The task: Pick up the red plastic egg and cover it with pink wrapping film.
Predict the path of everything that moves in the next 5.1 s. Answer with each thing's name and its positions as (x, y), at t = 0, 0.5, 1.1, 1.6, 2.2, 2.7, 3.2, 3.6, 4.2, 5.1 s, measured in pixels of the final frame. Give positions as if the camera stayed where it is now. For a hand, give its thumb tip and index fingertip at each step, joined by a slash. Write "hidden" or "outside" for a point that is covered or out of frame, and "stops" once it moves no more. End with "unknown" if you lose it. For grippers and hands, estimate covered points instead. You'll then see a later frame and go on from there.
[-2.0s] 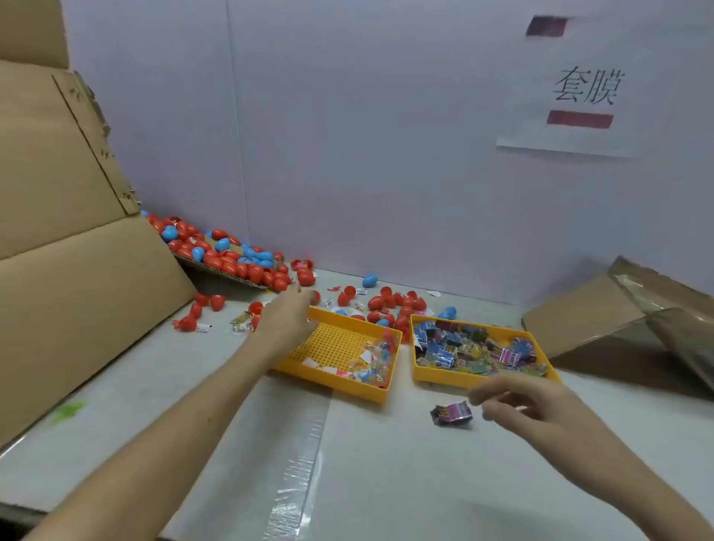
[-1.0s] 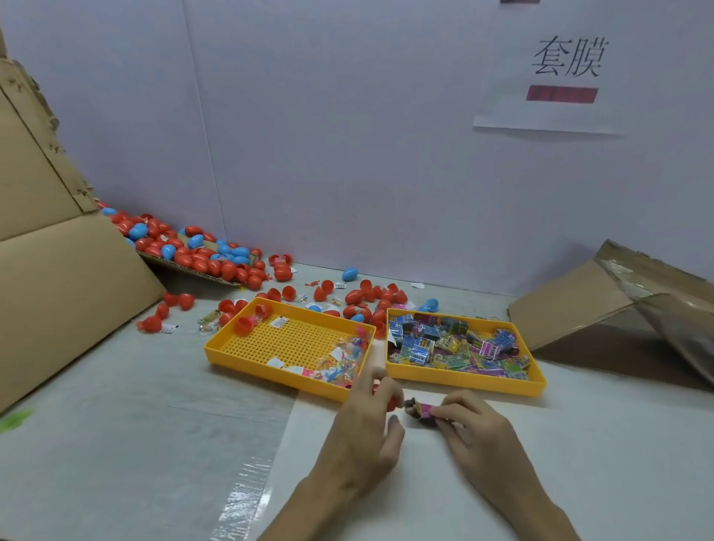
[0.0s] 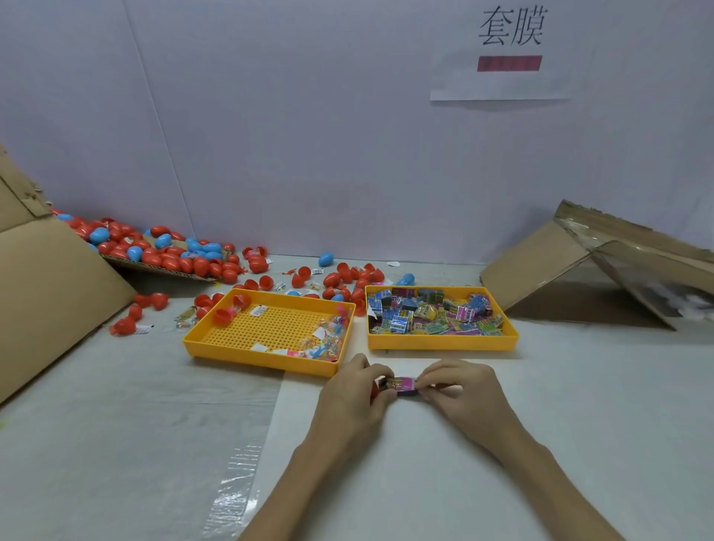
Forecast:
red plastic egg: (375, 389) (364, 377) (365, 345) (378, 373) (379, 376) (367, 356) (365, 354) (364, 353) (361, 352) (355, 352)
pink wrapping film: (405, 385) (436, 360) (404, 323) (404, 342) (411, 348) (399, 343) (401, 339) (408, 341) (402, 343) (388, 349)
left hand: (397, 381)/(395, 366) (396, 365)/(394, 353) (399, 331)/(399, 332) (403, 346)/(404, 368) (408, 343)/(405, 364) (395, 345)/(400, 345) (398, 340)/(402, 342) (396, 344)/(399, 340) (399, 340)/(394, 343) (383, 338)/(384, 342)
right hand: (424, 390)/(415, 385) (445, 363)/(443, 357) (411, 327)/(411, 320) (411, 344)/(412, 320) (413, 345)/(418, 346) (403, 337)/(407, 333) (405, 341)/(411, 321) (407, 344)/(415, 326) (409, 347)/(407, 321) (395, 350)/(396, 334)

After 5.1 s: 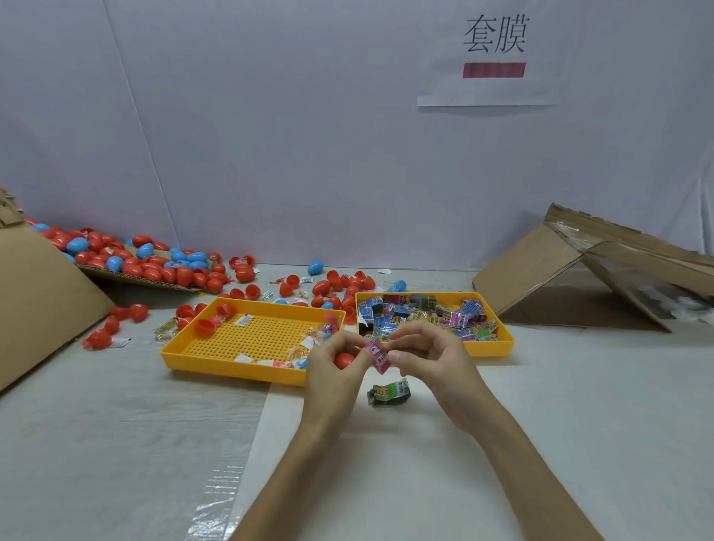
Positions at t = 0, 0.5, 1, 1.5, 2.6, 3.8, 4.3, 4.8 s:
red plastic egg: (345, 360) (365, 349) (376, 345) (381, 347) (377, 339) stops
pink wrapping film: (379, 356) (390, 356) (402, 342) (398, 344) (393, 336) (388, 349) stops
left hand: (374, 345)/(375, 348) (373, 350)/(388, 324) (389, 348)/(375, 315) (395, 353)/(384, 329) (379, 342)/(375, 318) (379, 347)/(378, 322) stops
right hand: (386, 357)/(387, 340) (393, 351)/(397, 338) (404, 338)/(406, 331) (403, 340)/(406, 333) (393, 337)/(397, 314) (390, 344)/(390, 333) (387, 348)/(390, 336) (390, 342)/(389, 338)

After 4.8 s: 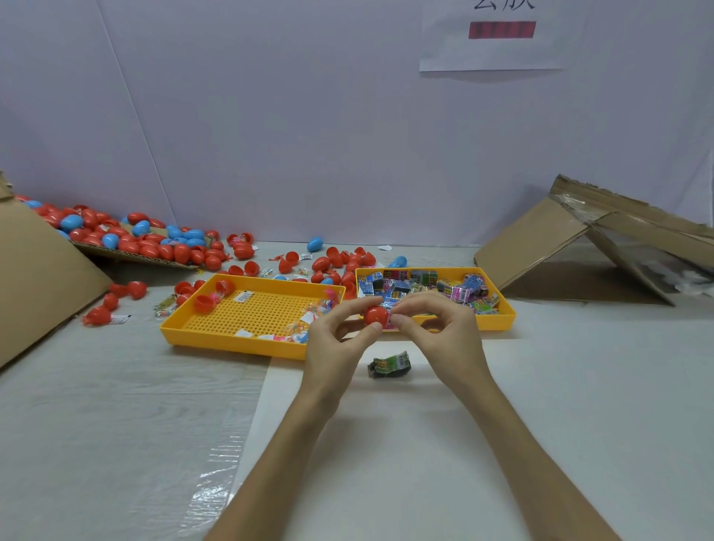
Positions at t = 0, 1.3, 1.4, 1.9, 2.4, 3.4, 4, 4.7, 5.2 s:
pink wrapping film: (389, 319) (373, 304) (375, 302) stops
left hand: (381, 318)/(381, 294) (376, 313)/(369, 301) (376, 312)/(376, 302) (372, 307)/(382, 297) (367, 300)/(382, 299) (376, 306)/(392, 303) (375, 307)/(390, 300) (373, 300)/(397, 300) (370, 302)/(400, 299)
right hand: (391, 315)/(390, 311) (374, 331)/(381, 299) (376, 326)/(382, 294) (382, 319)/(394, 287) (381, 321)/(389, 291) (384, 319)/(385, 294) (384, 319)/(381, 291) (385, 322)/(390, 291) (383, 320)/(394, 288)

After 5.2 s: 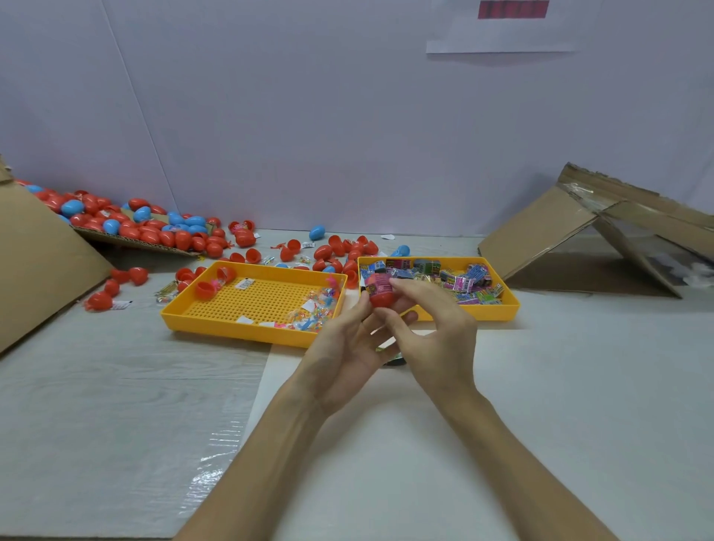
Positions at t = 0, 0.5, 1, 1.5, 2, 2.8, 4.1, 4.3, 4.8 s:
pink wrapping film: (379, 286) (373, 287) (373, 288) (379, 293) (389, 297) (381, 292) stops
left hand: (372, 289)/(403, 287) (374, 292)/(390, 285) (369, 291)/(381, 281) (384, 296)/(381, 280) (395, 308)/(387, 284) (377, 295)/(389, 282) (370, 286)/(384, 285) (385, 295)/(390, 280) (385, 294)/(386, 282)
right hand: (384, 308)/(397, 276) (386, 308)/(392, 281) (390, 302)/(391, 282) (400, 302)/(400, 304) (401, 305)/(407, 313) (405, 286)/(399, 280) (397, 294)/(395, 290) (399, 292)/(395, 290) (393, 298)/(390, 282)

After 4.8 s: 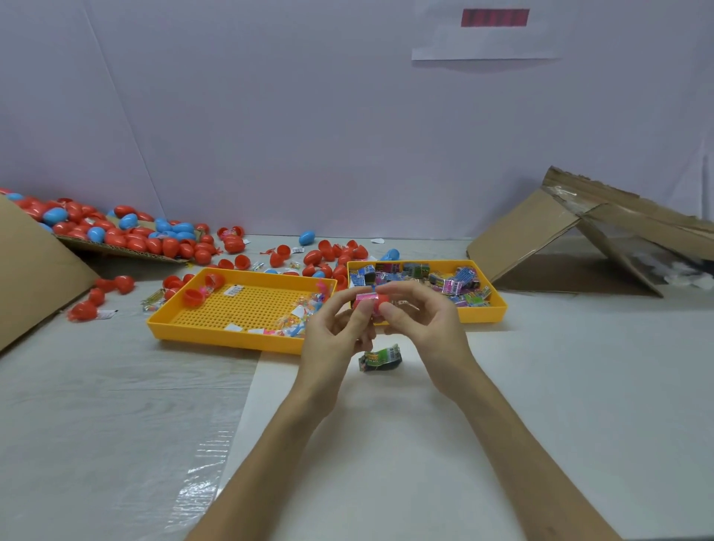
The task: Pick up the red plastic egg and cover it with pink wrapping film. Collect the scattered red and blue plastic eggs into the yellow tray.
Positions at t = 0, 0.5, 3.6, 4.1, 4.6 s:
red plastic egg: (371, 305) (451, 254) hidden hidden hidden
pink wrapping film: (367, 302) (451, 253) hidden hidden hidden
left hand: (373, 299)/(375, 286) (396, 355)/(400, 344) unknown
right hand: (381, 303)/(378, 287) (456, 257)/(447, 259) unknown

